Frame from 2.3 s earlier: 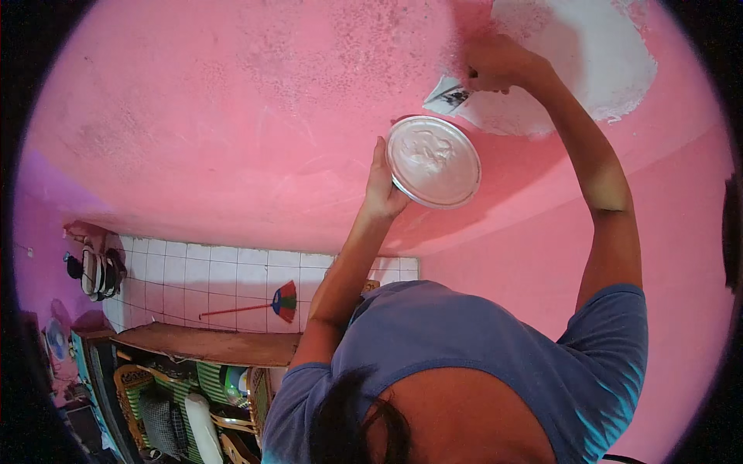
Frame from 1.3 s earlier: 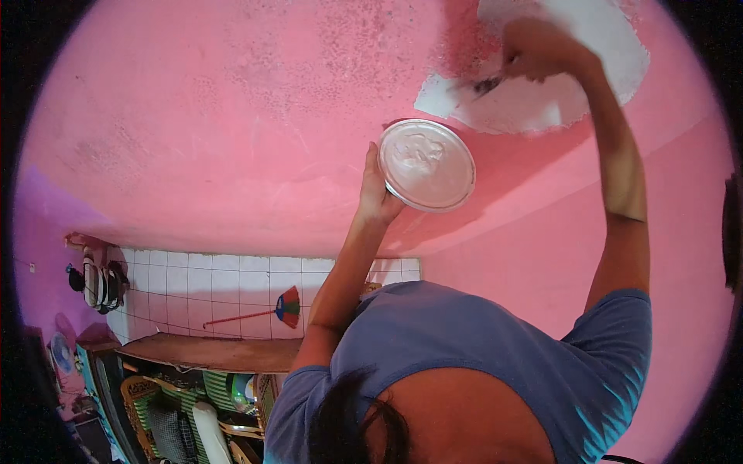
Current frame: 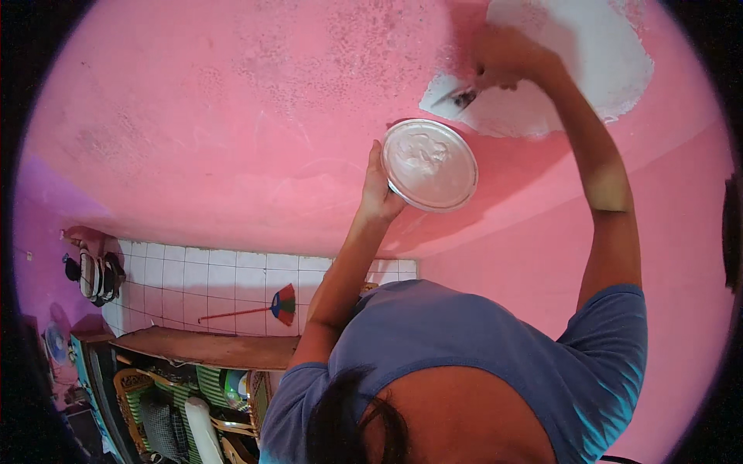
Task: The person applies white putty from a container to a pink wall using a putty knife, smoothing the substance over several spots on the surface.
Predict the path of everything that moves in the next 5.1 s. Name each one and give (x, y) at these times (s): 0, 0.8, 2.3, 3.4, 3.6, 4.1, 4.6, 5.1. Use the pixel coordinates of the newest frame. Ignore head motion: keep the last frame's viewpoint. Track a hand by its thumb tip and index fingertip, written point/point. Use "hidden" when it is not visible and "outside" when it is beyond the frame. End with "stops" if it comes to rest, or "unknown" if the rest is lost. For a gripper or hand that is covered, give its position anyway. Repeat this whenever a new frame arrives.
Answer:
black-handled putty knife: (464, 97) (458, 83) (467, 94) (450, 97) (451, 82) (451, 103) (443, 74) (460, 68)
right hand: (484, 76)/(499, 79) (478, 64)/(496, 66) (490, 75)/(506, 76) (468, 79)/(483, 77) (461, 62)/(480, 60) (468, 86)/(486, 80) (467, 57)/(482, 51) (480, 62)/(493, 58)

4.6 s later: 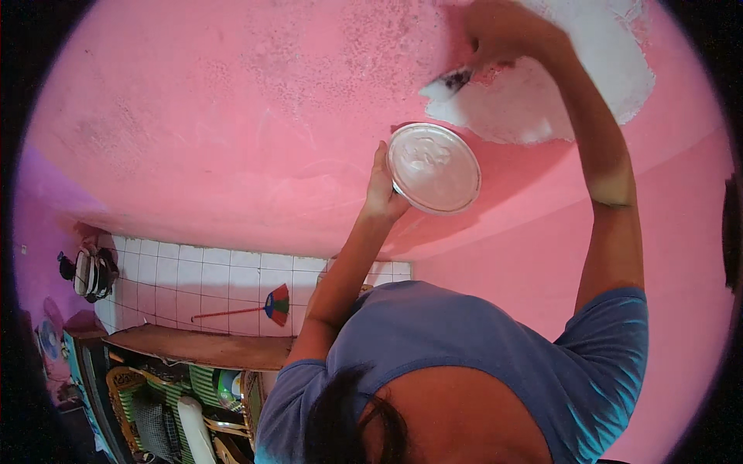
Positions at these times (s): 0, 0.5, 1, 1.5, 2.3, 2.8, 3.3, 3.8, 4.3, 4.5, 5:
black-handled putty knife: (456, 80) (473, 75) (476, 74) (465, 103) (488, 113) (478, 111) (529, 60) (487, 159) (479, 151) (472, 145) (473, 140)
left hand: (382, 141)/(418, 136) (380, 142)/(417, 136) (378, 144)/(412, 136) (387, 142)/(421, 138) (388, 142)/(423, 138) (383, 143)/(418, 137) (386, 141)/(421, 134) (379, 151)/(409, 146) (371, 149)/(398, 147) (370, 153)/(394, 149) (371, 154)/(392, 150)
right hand: (481, 65)/(496, 61) (493, 70)/(506, 68) (491, 59)/(510, 57) (469, 79)/(478, 69) (502, 100)/(504, 79) (496, 95)/(500, 79) (555, 45)/(574, 58) (514, 176)/(515, 160) (494, 175)/(501, 162) (489, 170)/(496, 158) (489, 163)/(495, 148)

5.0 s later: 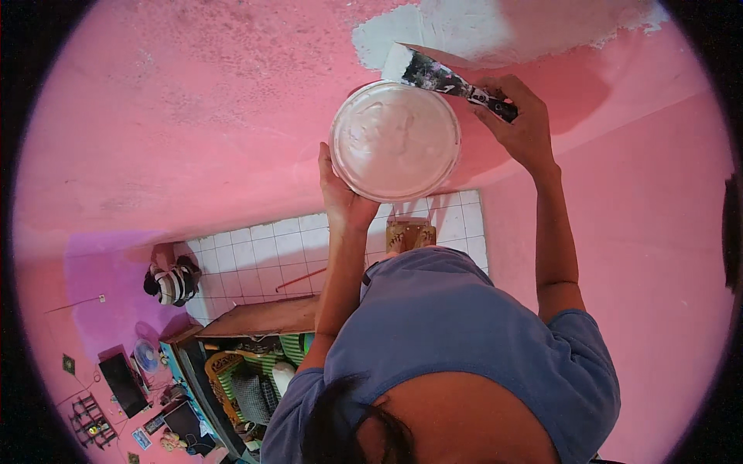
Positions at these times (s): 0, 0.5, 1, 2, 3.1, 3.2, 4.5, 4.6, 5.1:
black-handled putty knife: (446, 81) (445, 84) (444, 82) (445, 81) (444, 77) (444, 77) (501, 124) (501, 125) (503, 131)
right hand: (479, 106)/(482, 84) (479, 109)/(481, 89) (476, 108)/(481, 84) (475, 108)/(481, 83) (476, 105)/(478, 83) (476, 105)/(478, 83) (531, 132)/(520, 136) (531, 133)/(520, 138) (532, 137)/(522, 145)

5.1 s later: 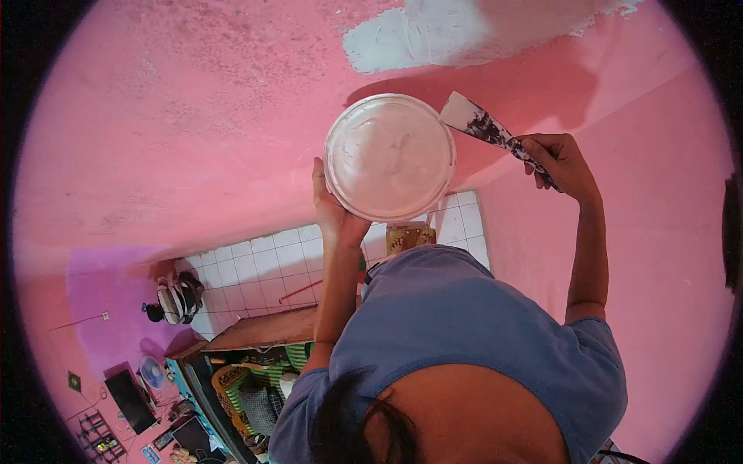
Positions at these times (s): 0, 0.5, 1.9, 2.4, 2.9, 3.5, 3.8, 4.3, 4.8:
black-handled putty knife: (495, 133) (503, 136) (494, 116) (429, 62) (359, 40) (374, 60) (364, 6) (357, 54) (356, 64)
left hand: (316, 162)/(347, 144) (318, 163)/(347, 143) (317, 163)/(350, 140) (322, 157)/(356, 132) (322, 157)/(356, 129) (324, 150)/(361, 124) unknown
right hand: (526, 139)/(515, 147) (533, 143)/(521, 149) (529, 136)/(524, 117) (458, 19)/(456, 14) outside (369, 22)/(382, 11) outside (355, 19)/(352, 4) (344, 23)/(341, 6)

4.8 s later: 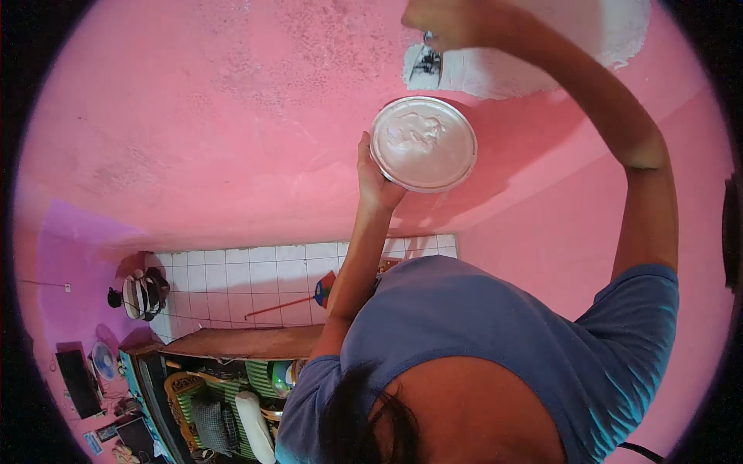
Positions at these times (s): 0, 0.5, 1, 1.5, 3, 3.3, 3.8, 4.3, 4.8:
black-handled putty knife: (427, 60) (417, 54) (390, 32) (442, 42) (472, 34) (469, 64) (500, 29) (493, 13) (485, 13)
right hand: (427, 31)/(431, 19) (422, 27)/(431, 21) (423, 5)/outside (428, 20)/(434, 11) (496, 15)/(501, 5) (494, 37)/(500, 29) (528, 14)/(536, 4) outside outside

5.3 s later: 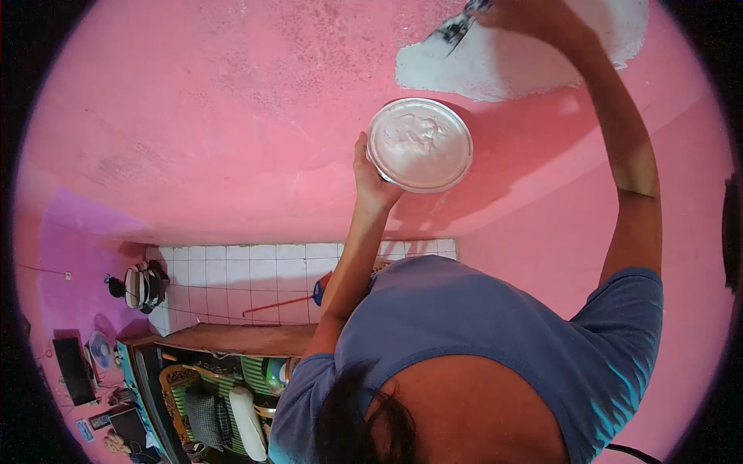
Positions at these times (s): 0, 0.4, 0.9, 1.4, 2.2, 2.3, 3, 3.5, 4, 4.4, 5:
black-handled putty knife: (456, 29) (442, 48) (429, 33) (436, 11) (412, 19) (397, 33) (440, 11) (419, 24) (407, 31) (461, 71) (478, 79)
right hand: (492, 10)/(501, 1) (461, 33)/(469, 14) (454, 6)/outside outside outside (438, 1)/outside outside (435, 3)/outside (432, 11)/outside (502, 84)/(498, 70) (499, 101)/(504, 89)

